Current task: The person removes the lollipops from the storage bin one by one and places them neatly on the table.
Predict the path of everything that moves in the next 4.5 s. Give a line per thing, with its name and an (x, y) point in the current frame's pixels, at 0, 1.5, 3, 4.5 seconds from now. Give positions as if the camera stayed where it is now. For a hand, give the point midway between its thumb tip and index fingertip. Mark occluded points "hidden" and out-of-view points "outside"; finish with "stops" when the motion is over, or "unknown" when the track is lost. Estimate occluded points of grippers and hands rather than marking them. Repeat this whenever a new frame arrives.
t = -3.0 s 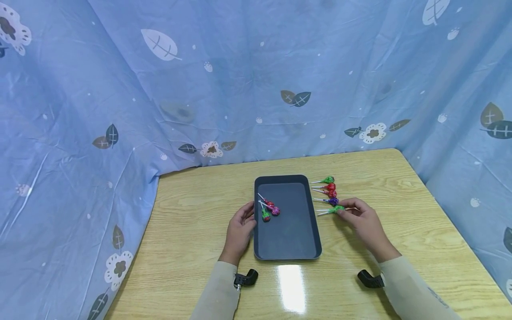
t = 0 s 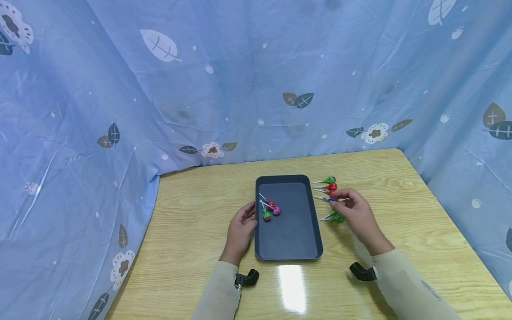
right hand: (333, 200) (280, 204) (275, 213) (276, 208)

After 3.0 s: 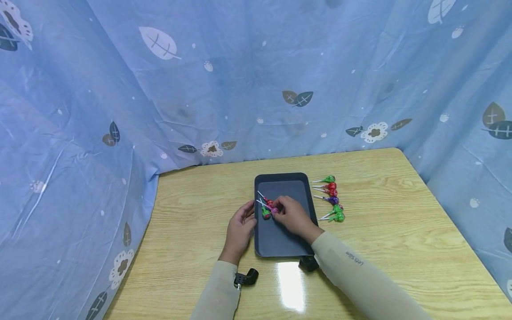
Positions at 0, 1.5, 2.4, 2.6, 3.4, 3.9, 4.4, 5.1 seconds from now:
pink lollipop: (272, 209) (272, 207) (274, 205) (277, 203) (294, 196) (303, 196) (313, 196) (326, 201)
right hand: (274, 212) (275, 207) (276, 205) (280, 203) (298, 196) (308, 195) (318, 196) (332, 200)

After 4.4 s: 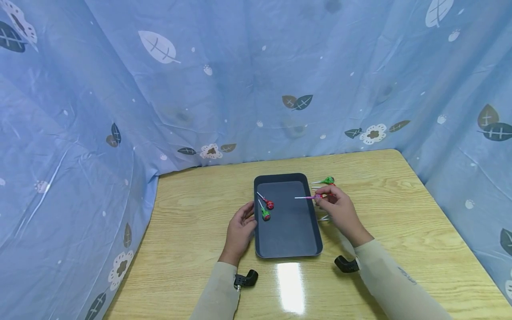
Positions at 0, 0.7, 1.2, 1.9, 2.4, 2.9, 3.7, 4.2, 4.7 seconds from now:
pink lollipop: (313, 197) (326, 202) (336, 206) (340, 221) (338, 226) stops
right hand: (318, 197) (332, 201) (342, 206) (346, 219) (343, 224) (343, 224) (351, 217) (352, 208) (338, 200)

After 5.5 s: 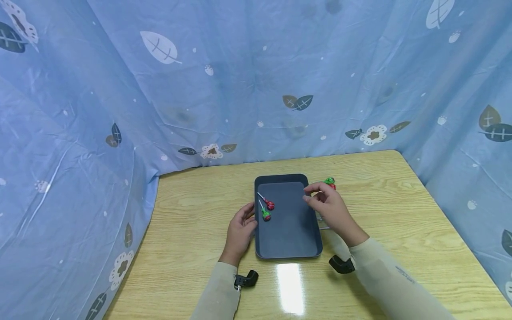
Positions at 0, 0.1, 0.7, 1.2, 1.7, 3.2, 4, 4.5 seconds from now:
red lollipop: (268, 204) (268, 204) (268, 204) (268, 204) (268, 203) (271, 198) (274, 194) (282, 190)
right hand: (306, 195) (302, 195) (284, 192) (275, 191) (270, 198) (273, 202) (277, 195) (285, 189)

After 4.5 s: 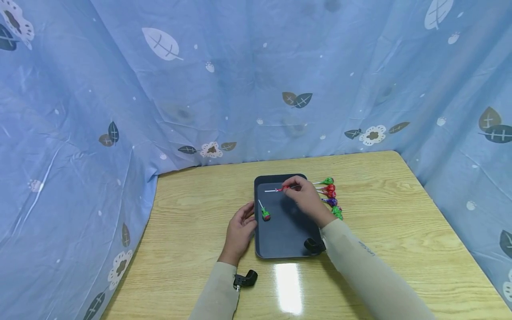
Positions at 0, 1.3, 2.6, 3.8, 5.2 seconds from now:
red lollipop: (282, 189) (300, 196) (326, 204) (344, 226) (340, 235)
right hand: (285, 188) (303, 196) (330, 206) (349, 225) (348, 233)

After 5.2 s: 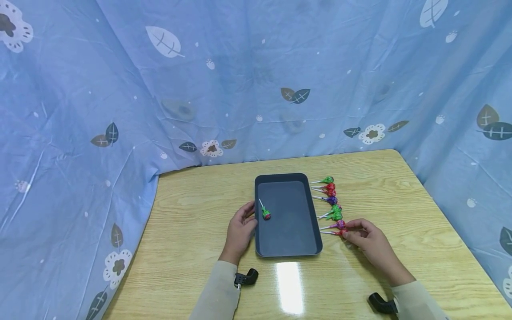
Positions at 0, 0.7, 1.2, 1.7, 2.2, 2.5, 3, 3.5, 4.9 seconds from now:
right hand: (347, 231) (350, 222) (342, 213) (323, 208) (300, 205) (289, 203) (275, 196) (268, 198) (265, 211)

